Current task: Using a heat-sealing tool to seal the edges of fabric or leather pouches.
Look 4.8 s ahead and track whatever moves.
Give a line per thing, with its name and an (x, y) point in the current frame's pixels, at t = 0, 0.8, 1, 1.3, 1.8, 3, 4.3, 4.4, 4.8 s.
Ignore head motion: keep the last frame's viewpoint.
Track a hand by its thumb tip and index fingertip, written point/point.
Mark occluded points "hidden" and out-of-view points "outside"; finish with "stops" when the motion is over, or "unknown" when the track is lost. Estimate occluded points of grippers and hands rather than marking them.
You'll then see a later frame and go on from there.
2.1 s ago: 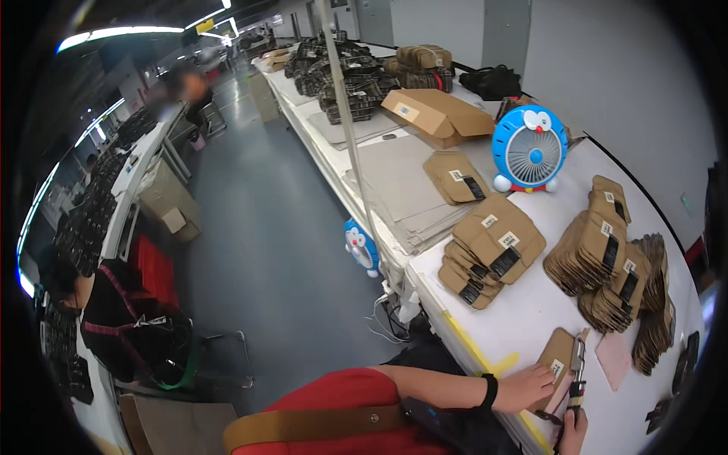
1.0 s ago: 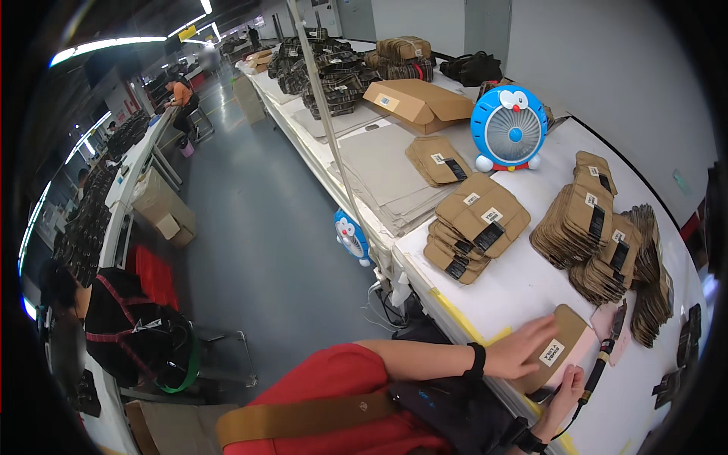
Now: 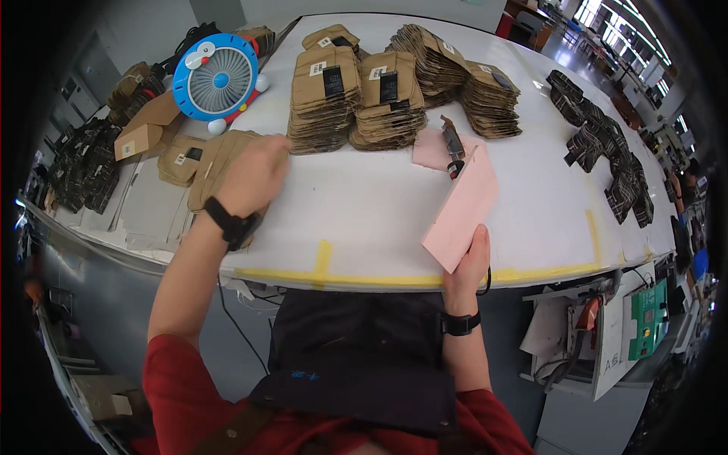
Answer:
heat-sealing iron with black handle: (455, 157) (455, 157) (455, 157) (455, 157) (455, 157) (458, 180) (437, 261) (446, 291) (439, 245)
pink insert card: (462, 209) (411, 224) (405, 226) (431, 223) (424, 200) (421, 217) stops
tan fabric pouch with label: (225, 168) (243, 178) stops
tan fabric pouch with label: (324, 77) (335, 77) (328, 76) (360, 129) (370, 222) (388, 226) (385, 227) (386, 226) (395, 226)
left hand: (280, 156)/(282, 142) (338, 108)/(338, 106) (334, 101)/(334, 95) (367, 188)/(370, 172) (371, 270)/(369, 233) (402, 278)/(398, 246) (389, 283)/(403, 280) (390, 284)/(404, 282) (406, 279)/(421, 277)
right hand: (482, 225)/(469, 219) (470, 221)/(462, 219) (465, 220)/(457, 219) (479, 227)/(472, 218) (460, 206)/(467, 200) (465, 220)/(481, 200) (453, 281)/(470, 283) (465, 315)/(483, 312) (448, 268)/(461, 268)

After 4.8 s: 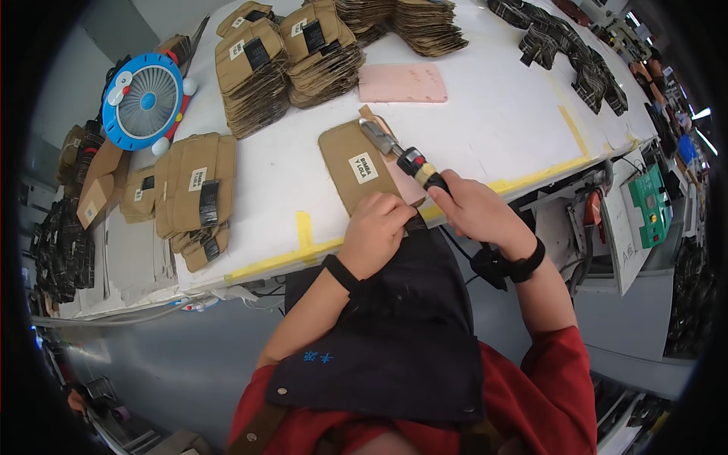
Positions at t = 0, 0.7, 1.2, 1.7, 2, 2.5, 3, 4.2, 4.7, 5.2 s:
heat-sealing iron with black handle: (414, 165) (397, 149) (418, 189) (434, 200) (448, 211) (426, 223) (418, 212) (411, 198) (391, 162) (405, 182)
left hand: (395, 220)/(410, 212) (394, 225)/(406, 220) (394, 226)/(403, 221) stops
right hand: (435, 194)/(448, 191) (414, 180)/(435, 179) (439, 221)/(461, 219) (455, 235)/(476, 227) (466, 247)/(487, 239) (434, 261)/(456, 259) (434, 252)/(457, 249) (429, 237)/(453, 236) (411, 195)/(438, 200) (423, 220)/(448, 220)

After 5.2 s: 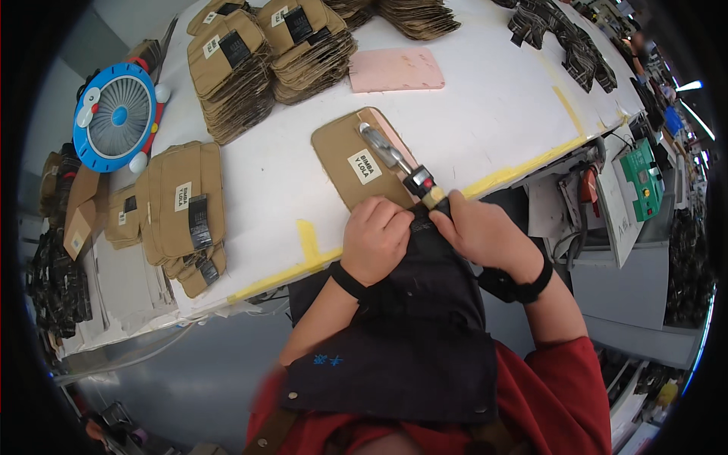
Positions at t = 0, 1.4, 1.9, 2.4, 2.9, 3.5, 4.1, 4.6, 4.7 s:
heat-sealing iron with black handle: (421, 182) (394, 143) (396, 138) (462, 235) (414, 158) (433, 179) (471, 239) (409, 143) (421, 165)
right hand: (434, 215)/(458, 213) (411, 177)/(437, 180) (415, 173)/(439, 176) (477, 267)/(500, 258) (434, 192)/(459, 192) (450, 212)/(474, 208) (486, 269)/(509, 261) (428, 175)/(453, 172) (441, 197)/(466, 195)

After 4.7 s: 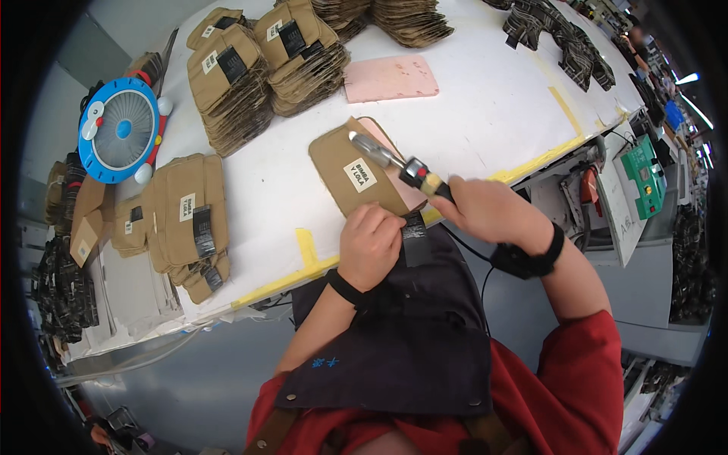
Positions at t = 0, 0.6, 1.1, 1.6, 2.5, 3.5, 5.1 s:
heat-sealing iron with black handle: (415, 173) (406, 153) (460, 240) (402, 148) (432, 114) stops
pink insert card: (397, 175) (397, 175) (397, 175) (397, 175) (365, 142) (375, 168) (365, 175)
tan fabric pouch with label: (361, 174) (365, 174) (360, 173) (364, 174) (353, 168) (212, 197) (155, 218)
left hand: (392, 226)/(399, 225) (395, 227)/(401, 226) (393, 225)/(398, 224) (402, 223)/(407, 210) (361, 219)/(356, 186) (187, 192)/(195, 201) (228, 96)/(227, 87)
right hand: (436, 204)/(462, 201) (426, 184)/(452, 188) (477, 271)/(502, 262) (422, 174)/(440, 179) (374, 158)/(380, 155) (398, 151)/(397, 163) (385, 161)/(388, 170)

